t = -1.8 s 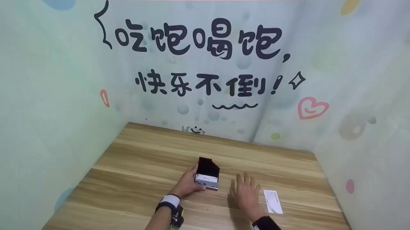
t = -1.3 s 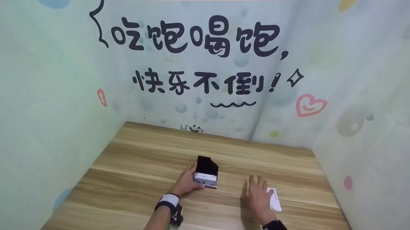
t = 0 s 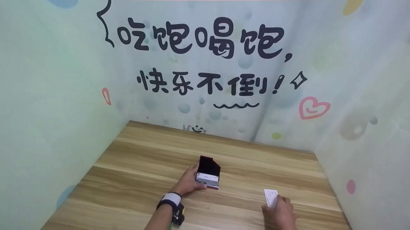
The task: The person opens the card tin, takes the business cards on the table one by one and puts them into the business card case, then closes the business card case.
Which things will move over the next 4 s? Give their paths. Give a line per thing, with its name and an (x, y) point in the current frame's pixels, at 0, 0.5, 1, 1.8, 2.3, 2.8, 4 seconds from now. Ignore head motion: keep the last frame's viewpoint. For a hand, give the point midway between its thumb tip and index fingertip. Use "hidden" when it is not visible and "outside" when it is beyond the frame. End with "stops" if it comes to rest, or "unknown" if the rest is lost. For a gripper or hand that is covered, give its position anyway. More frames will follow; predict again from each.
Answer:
white business card: (272, 199) (267, 198) (265, 197) (267, 195) (265, 196) (263, 196) (256, 188)
right hand: (270, 197) (268, 201) (268, 195) (270, 189) (268, 191) (267, 193) (264, 188)

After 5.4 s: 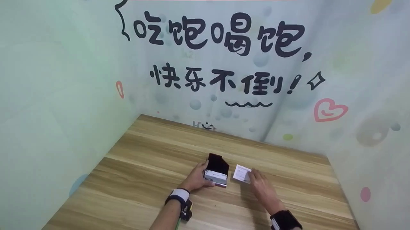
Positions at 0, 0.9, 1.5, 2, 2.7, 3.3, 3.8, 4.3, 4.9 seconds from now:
white business card: (243, 174) (223, 170) (217, 167) (215, 169) (213, 171) (214, 172) stops
right hand: (252, 173) (232, 168) (226, 165) (223, 165) (222, 170) (221, 173) (221, 177) (221, 178) (227, 166)

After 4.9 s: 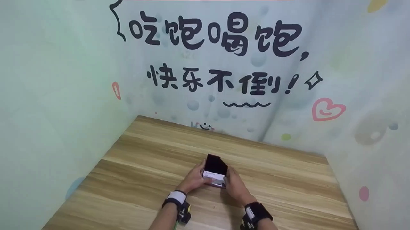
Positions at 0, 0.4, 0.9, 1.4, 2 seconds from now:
left hand: (209, 164) (208, 164) (206, 168) (206, 174) (205, 176)
right hand: (225, 167) (225, 168) (228, 173) (226, 177) (226, 181)

